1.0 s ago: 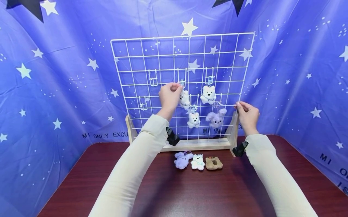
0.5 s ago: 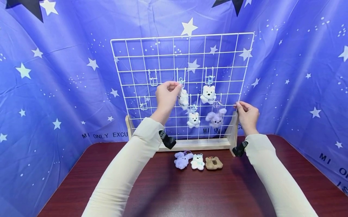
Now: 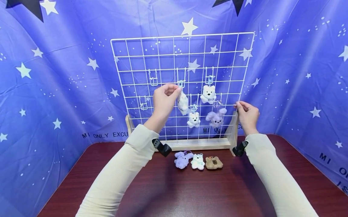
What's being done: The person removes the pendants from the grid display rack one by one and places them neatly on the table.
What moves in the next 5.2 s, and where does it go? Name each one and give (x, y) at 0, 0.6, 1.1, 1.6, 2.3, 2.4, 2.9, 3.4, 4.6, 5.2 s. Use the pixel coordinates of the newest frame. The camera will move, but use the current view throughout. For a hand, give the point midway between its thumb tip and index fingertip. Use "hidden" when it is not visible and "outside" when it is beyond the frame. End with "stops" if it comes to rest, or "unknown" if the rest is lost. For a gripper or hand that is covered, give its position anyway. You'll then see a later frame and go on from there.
white plush bear pendant: (183, 104) (172, 124) (164, 142) (162, 159) (165, 163) (166, 163) (169, 161) (166, 161) (168, 158) (168, 158)
left hand: (183, 88) (172, 110) (164, 132) (161, 149) (165, 155) (166, 154) (168, 155) (167, 154) (177, 135) (194, 115)

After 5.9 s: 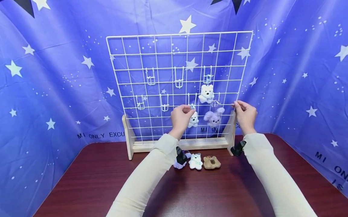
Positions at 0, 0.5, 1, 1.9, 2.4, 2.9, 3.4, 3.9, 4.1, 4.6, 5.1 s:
white plush bear pendant: (193, 119) (194, 120) (193, 119) (192, 122) (189, 124) (180, 131) (158, 147) (147, 160) (146, 164) (147, 167) (149, 163)
left hand: (196, 108) (196, 108) (195, 108) (194, 109) (191, 111) (181, 119) (158, 136) (146, 149) (145, 154) (146, 157) (149, 154)

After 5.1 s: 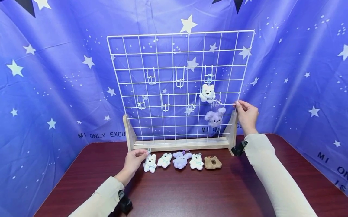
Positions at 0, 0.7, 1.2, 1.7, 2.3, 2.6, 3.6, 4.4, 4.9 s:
left hand: (150, 154) (151, 154) (153, 153) (160, 140) (174, 119) (184, 109) (211, 87) (212, 78) (214, 78)

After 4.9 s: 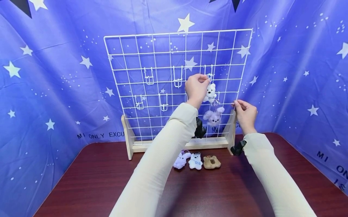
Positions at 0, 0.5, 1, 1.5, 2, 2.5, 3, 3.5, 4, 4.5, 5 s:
white plush bear pendant: (210, 93) (212, 93) (215, 95) (195, 120) (162, 146) (150, 165) (144, 181) (145, 187) (146, 182) (146, 179) (146, 178)
left hand: (212, 78) (213, 76) (217, 79) (197, 104) (161, 136) (147, 157) (141, 173) (142, 177) (145, 169) (148, 167) (148, 164)

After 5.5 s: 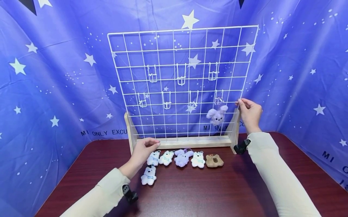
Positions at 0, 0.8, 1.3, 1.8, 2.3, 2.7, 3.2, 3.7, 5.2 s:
purple plush bunny pendant: (217, 116) (217, 116) (217, 116) (217, 116) (219, 116) (222, 120) (209, 126) (181, 141) (169, 179)
left hand: (162, 144) (204, 124) (218, 109) (221, 105) (220, 103) (223, 105) (210, 112) (181, 128) (167, 165)

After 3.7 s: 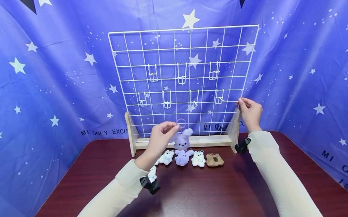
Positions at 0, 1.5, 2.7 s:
purple plush bunny pendant: (182, 140) (170, 178) (166, 174)
left hand: (182, 127) (168, 165) (160, 162)

